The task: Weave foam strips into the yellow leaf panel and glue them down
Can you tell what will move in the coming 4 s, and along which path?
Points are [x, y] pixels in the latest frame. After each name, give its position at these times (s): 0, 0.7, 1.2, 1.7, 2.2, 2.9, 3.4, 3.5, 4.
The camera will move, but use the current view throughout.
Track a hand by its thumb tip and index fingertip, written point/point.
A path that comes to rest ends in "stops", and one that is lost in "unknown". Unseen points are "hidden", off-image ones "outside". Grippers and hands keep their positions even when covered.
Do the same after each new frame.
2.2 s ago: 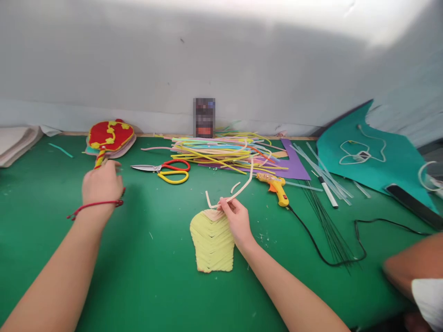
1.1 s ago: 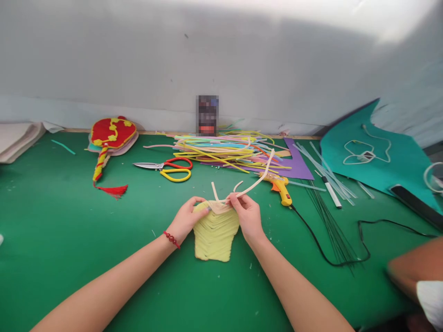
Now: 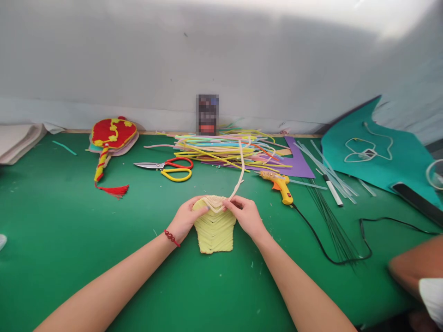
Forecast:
long pale pink strip: [239, 182] [248, 182] [253, 181] [252, 180] [247, 180] [250, 180] [253, 180] stops
left hand: [213, 206]/[213, 198] [211, 203]/[214, 200] [211, 203]/[212, 201] [211, 203]/[212, 201] [215, 210]/[211, 200] [211, 203]/[210, 201] [205, 198]/[209, 200] [209, 200]/[208, 199] [213, 208]/[207, 198]
right hand: [224, 201]/[223, 209] [222, 201]/[229, 202] [225, 199]/[229, 202] [228, 198]/[231, 198] [225, 200]/[226, 200] stops

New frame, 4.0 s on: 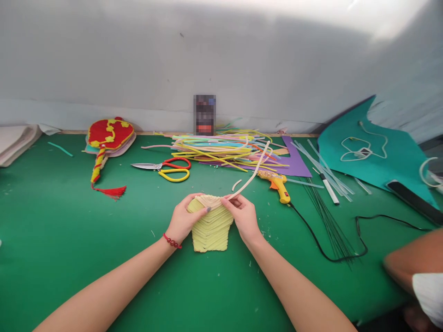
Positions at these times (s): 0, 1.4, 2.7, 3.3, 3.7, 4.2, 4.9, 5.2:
yellow leaf panel: [210, 224] [200, 220] [199, 214] [192, 205] [195, 208] [199, 215] stops
long pale pink strip: [252, 179] [232, 171] [229, 173] [228, 163] [232, 166] [234, 171] stops
red and yellow scissors: [163, 168] [163, 168] hidden [253, 205] [249, 207] [246, 209] stops
left hand: [210, 208]/[205, 198] [200, 199]/[199, 200] [198, 194]/[197, 195] [187, 185]/[191, 182] [192, 188]/[195, 186] [197, 194]/[200, 193] stops
right hand: [222, 200]/[224, 200] [204, 185]/[203, 190] unknown

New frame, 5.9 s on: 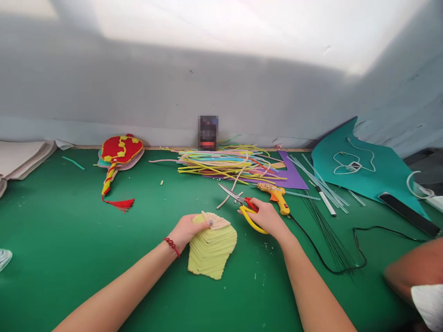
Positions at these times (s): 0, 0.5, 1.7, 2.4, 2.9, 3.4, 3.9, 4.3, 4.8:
yellow leaf panel: [212, 246] [213, 254] [214, 236] stops
V-shaped pale pink strip piece: [214, 227] [217, 233] [212, 220] [212, 220] [214, 220] [210, 219] [210, 219] [213, 215] [207, 198]
red and yellow scissors: [244, 205] [181, 194] [170, 187] stops
yellow hot glue gun: [276, 193] [276, 193] [276, 193] [276, 193] [276, 193] [276, 193] [275, 188] [254, 191] [248, 202]
left hand: [217, 222]/[217, 220] [216, 228]/[214, 229] [213, 216]/[212, 213] [213, 215]/[210, 213] [213, 215]/[211, 213] [205, 215]/[204, 210] [201, 213]/[199, 212] [202, 210]/[199, 211] [208, 221]/[212, 217]
right hand: [241, 212]/[250, 213] [186, 199]/[187, 191] [234, 207]/[231, 212] [229, 210]/[222, 211] [225, 215]/[223, 216] [283, 193]/[287, 197] [278, 193]/[278, 196] [249, 203]/[260, 197] [246, 214]/[252, 209]

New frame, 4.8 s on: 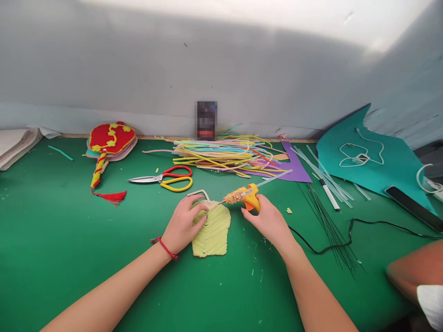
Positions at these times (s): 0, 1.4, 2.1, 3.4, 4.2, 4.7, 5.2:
yellow hot glue gun: [246, 196] [237, 199] [236, 200] [238, 199] [241, 197] [244, 197] [245, 196]
left hand: [204, 215]/[208, 211] [203, 217]/[207, 200] [203, 217]/[208, 200] unknown
right hand: [244, 208]/[251, 203] [240, 214]/[242, 208] [240, 213]/[241, 207] [242, 213]/[242, 207] [246, 211]/[246, 206] [248, 210]/[248, 204] [250, 209]/[250, 204]

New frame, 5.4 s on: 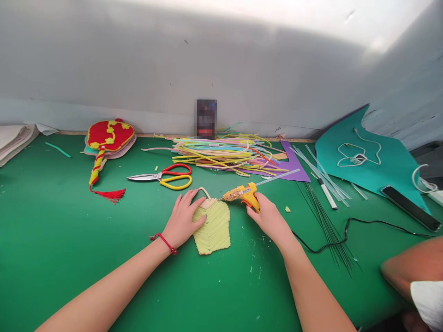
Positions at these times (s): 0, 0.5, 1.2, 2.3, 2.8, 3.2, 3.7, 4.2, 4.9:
yellow leaf panel: [211, 227] [211, 227] [209, 227] [210, 215] stops
yellow hot glue gun: [245, 194] [251, 190] [249, 190] [228, 196] stops
left hand: [203, 215]/[207, 199] [201, 207]/[206, 196] [195, 214]/[190, 208] [201, 200]/[203, 198] [202, 201]/[204, 200] stops
right hand: [250, 207]/[249, 201] [250, 204]/[254, 198] [248, 204]/[253, 199] [226, 209]/[232, 202] stops

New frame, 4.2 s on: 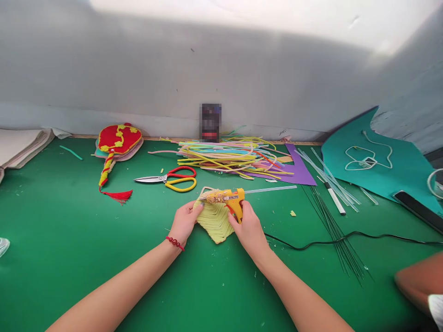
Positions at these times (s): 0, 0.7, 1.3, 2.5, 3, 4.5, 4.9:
yellow leaf panel: [215, 219] [216, 218] [215, 218] [215, 216] [215, 215] [215, 228] [214, 228]
yellow hot glue gun: [230, 198] [231, 198] [232, 198] [238, 199] [241, 199] [270, 185] [268, 187]
left hand: [208, 203]/[209, 204] [208, 203]/[209, 204] [208, 203]/[209, 203] [206, 202]/[207, 202] [207, 202]/[207, 201] [212, 214]/[205, 195] [196, 197]/[198, 196]
right hand: [231, 212]/[234, 206] [232, 212]/[234, 206] [234, 213]/[236, 206] [240, 214]/[241, 208] [243, 215]/[244, 208] [262, 193]/[271, 193] [269, 193]/[278, 189]

